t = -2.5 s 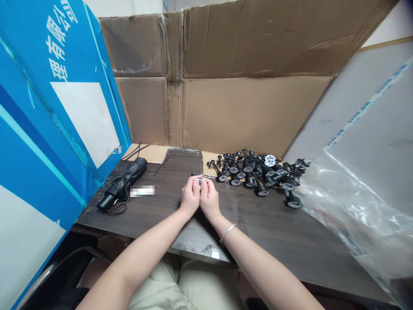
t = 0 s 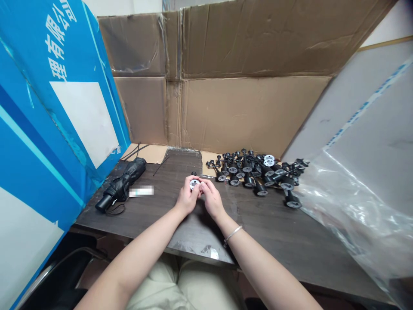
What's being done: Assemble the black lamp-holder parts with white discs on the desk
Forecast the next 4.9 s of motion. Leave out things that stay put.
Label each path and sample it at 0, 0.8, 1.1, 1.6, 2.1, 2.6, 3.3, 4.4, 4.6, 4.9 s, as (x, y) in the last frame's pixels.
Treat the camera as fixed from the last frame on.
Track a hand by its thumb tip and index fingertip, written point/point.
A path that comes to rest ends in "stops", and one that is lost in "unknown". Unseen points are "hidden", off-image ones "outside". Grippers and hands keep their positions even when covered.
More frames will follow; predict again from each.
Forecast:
black lamp-holder stem with white disc: (195, 183) (192, 182) (195, 181) (200, 181) (202, 183) (204, 184) (204, 183) (204, 178) (203, 178) (217, 179)
left hand: (198, 184)/(199, 179) (195, 182)/(195, 178) (192, 182)/(196, 178) (198, 184)/(198, 177) (202, 188)/(205, 178) (204, 190)/(208, 179) (202, 188)/(207, 179) (202, 193)/(200, 173) (200, 191)/(199, 175) (196, 188)/(197, 176)
right hand: (202, 184)/(197, 181) (199, 185)/(194, 179) (197, 185)/(195, 179) (201, 182)/(196, 172) (202, 185)/(200, 178) (202, 187)/(200, 180) (202, 185)/(199, 179) (199, 191)/(200, 173) (201, 186)/(202, 173) (209, 177)/(211, 175)

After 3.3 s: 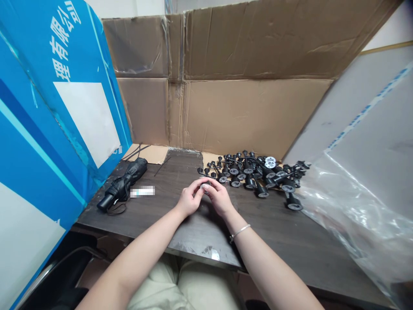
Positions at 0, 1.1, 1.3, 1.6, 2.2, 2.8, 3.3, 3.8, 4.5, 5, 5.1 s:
black lamp-holder stem with white disc: (205, 184) (206, 179) (205, 179) (219, 180) (294, 189) (305, 179) (309, 180) stops
left hand: (204, 189)/(208, 180) (203, 194)/(202, 174) (201, 192)/(200, 176) (197, 189)/(198, 177) (198, 192)/(202, 185) (199, 192)/(203, 187) (199, 192)/(204, 190) stops
right hand: (203, 186)/(201, 179) (201, 191)/(201, 174) (202, 187)/(204, 174) (211, 178)/(212, 176) (277, 190)/(286, 183) (277, 188)/(298, 177) (289, 184)/(289, 182) (284, 184)/(283, 183) (255, 175)/(254, 167) (264, 172)/(262, 172) (270, 171)/(267, 172)

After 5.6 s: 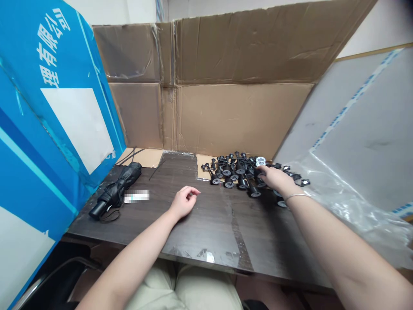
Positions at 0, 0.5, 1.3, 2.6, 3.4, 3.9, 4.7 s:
right hand: (260, 175)/(257, 170) (263, 175)/(262, 171) (278, 186)/(274, 177) unknown

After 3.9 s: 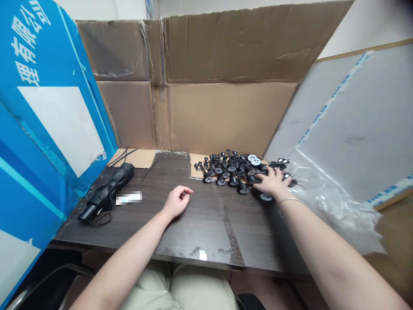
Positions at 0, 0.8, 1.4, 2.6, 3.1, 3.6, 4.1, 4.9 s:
left hand: (187, 196)/(192, 194) (186, 196)/(192, 194) (187, 196)/(192, 194) (186, 195)/(192, 194) (187, 195)/(192, 194) (187, 195)/(192, 194) (188, 195)/(193, 195) (194, 201)/(200, 201)
right hand: (255, 183)/(256, 178) (250, 167)/(252, 168) unknown

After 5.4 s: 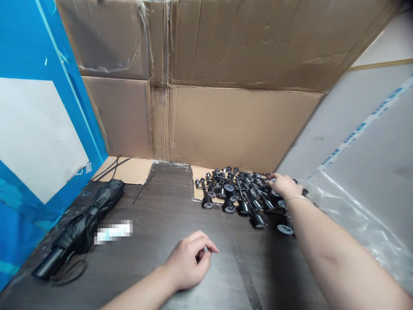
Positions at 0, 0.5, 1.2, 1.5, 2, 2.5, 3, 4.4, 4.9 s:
black lamp-holder stem with white disc: hidden hidden hidden hidden (234, 188) (237, 175) (211, 193) (186, 221) (186, 221)
left hand: (206, 254)/(218, 255) (207, 255)/(219, 257) (206, 253)/(217, 255) (207, 255)/(219, 258) (206, 253)/(217, 257) (204, 250)/(216, 253) (193, 222)/(191, 205) (186, 227)/(185, 213) (183, 228)/(186, 213)

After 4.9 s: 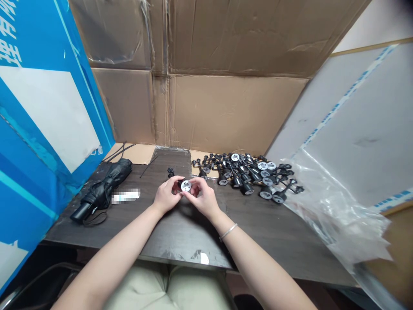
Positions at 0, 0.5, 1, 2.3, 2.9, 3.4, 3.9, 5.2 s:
left hand: (181, 192)/(183, 180) (180, 193)/(183, 180) (182, 194)/(183, 180) (180, 188)/(187, 183) (181, 187)/(188, 183) (182, 187)/(189, 183) (185, 190)/(193, 184) (183, 186)/(189, 182)
right hand: (183, 193)/(189, 184) (185, 194)/(189, 184) (184, 194)/(186, 183) (183, 194)/(181, 184) (183, 193)/(183, 182) (182, 195)/(184, 185) (185, 196)/(189, 187) (190, 185)/(183, 181)

